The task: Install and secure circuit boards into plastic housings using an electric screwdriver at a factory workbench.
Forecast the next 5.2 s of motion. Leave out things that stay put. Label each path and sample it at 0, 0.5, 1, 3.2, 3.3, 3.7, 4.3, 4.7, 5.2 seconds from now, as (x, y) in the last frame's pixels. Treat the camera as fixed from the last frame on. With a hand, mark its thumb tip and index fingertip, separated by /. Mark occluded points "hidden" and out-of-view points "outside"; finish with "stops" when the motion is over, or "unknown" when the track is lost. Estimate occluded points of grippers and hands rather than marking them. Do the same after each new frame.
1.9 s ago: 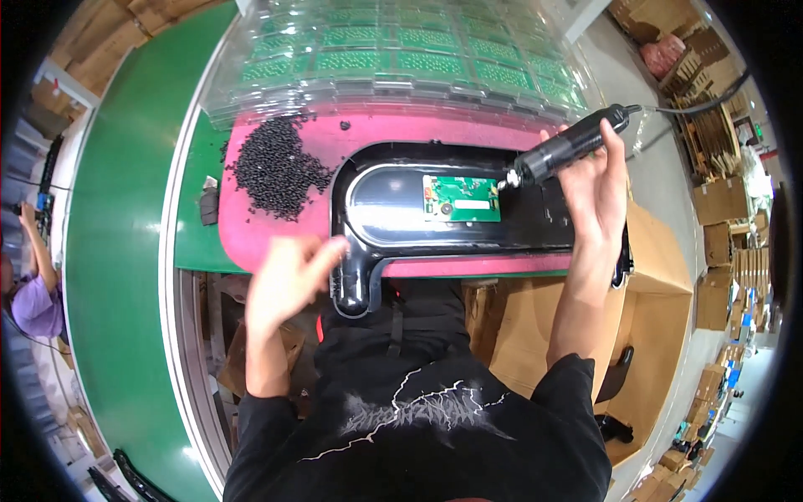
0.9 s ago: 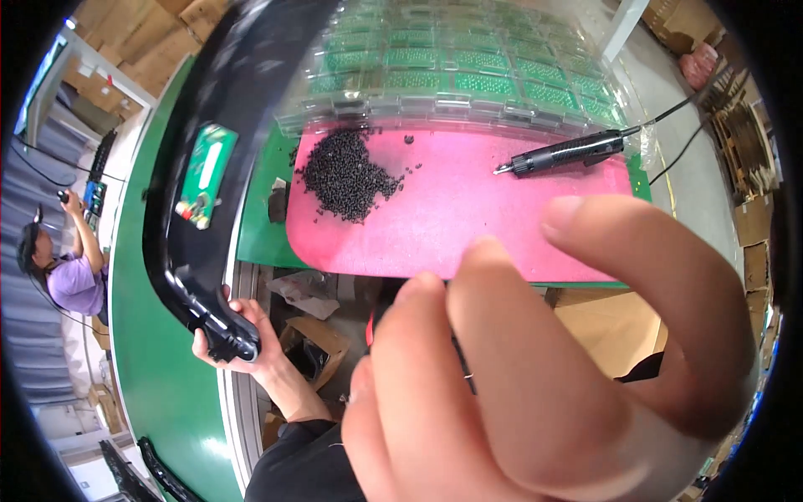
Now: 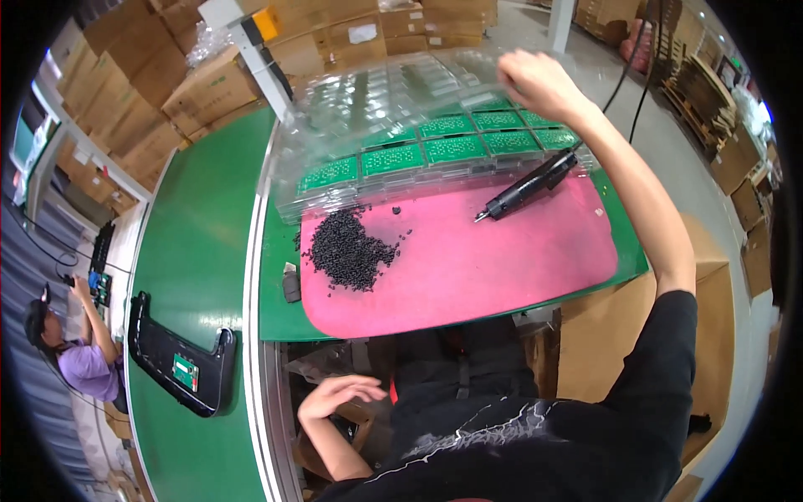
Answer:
clear plastic tray: (401, 100) outside (764, 262) hidden hidden hidden hidden hidden hidden
black plastic housing: hidden hidden (682, 455) (651, 390) (665, 372) (671, 255) (494, 256) (493, 250) (483, 254)
green circuit board: hidden hidden hidden hidden hidden (497, 139) (497, 139) (441, 145) (437, 236)
left hand: (354, 390)/(376, 381) (421, 311)/(424, 320) (495, 323)/(487, 328) (392, 301)/(390, 295) (408, 314)/(404, 310) (494, 375)/(500, 368) (386, 282)/(398, 262) (393, 280)/(403, 270) (425, 250)/(409, 212)
right hand: (511, 82)/(509, 76) outside unknown

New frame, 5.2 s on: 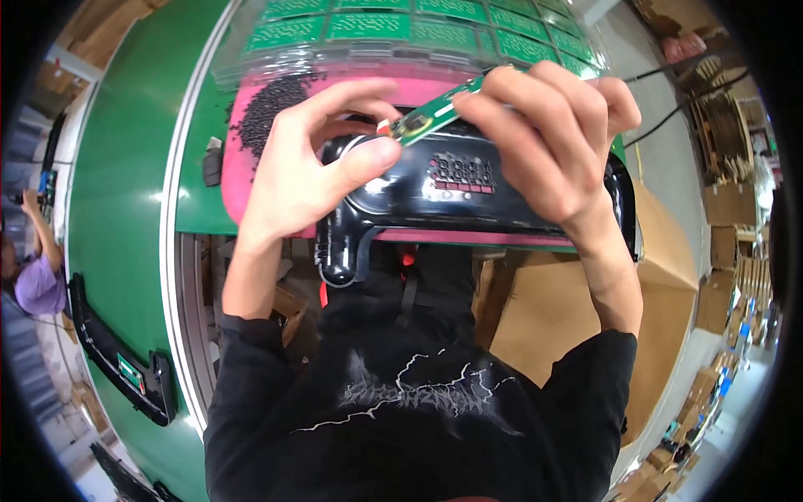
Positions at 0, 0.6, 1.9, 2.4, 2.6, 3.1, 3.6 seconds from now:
black electric screwdriver: (535, 105) (535, 105) (535, 105) (535, 105) (535, 105) (510, 70) (519, 99)
green circuit board: (437, 113) (472, 257) (455, 154) (439, 154) (423, 150) stops
left hand: (397, 148)/(386, 90) (409, 275)/(449, 207) (414, 187)/(419, 137) (419, 181)/(423, 129) (369, 115)/(366, 94) (317, 132)/(322, 121) (368, 129)/(370, 113)
right hand: (498, 112)/(481, 93) (518, 248)/(513, 241) (490, 195)/(498, 156) (490, 196)/(498, 147) (541, 153)/(552, 120) (537, 50)/(566, 45) (603, 62)/(545, 42)

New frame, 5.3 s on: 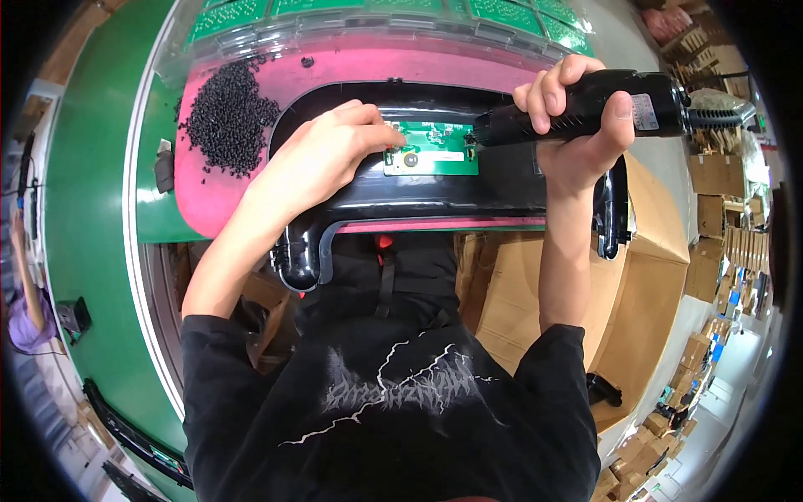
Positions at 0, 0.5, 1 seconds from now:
black electric screwdriver: (577, 110) (567, 80) (564, 158)
left hand: (376, 144)/(396, 134) (354, 150)/(397, 137) (399, 147)/(410, 116)
right hand: (616, 97)/(566, 77) (563, 77)/(508, 51) (716, 272)/(636, 138)

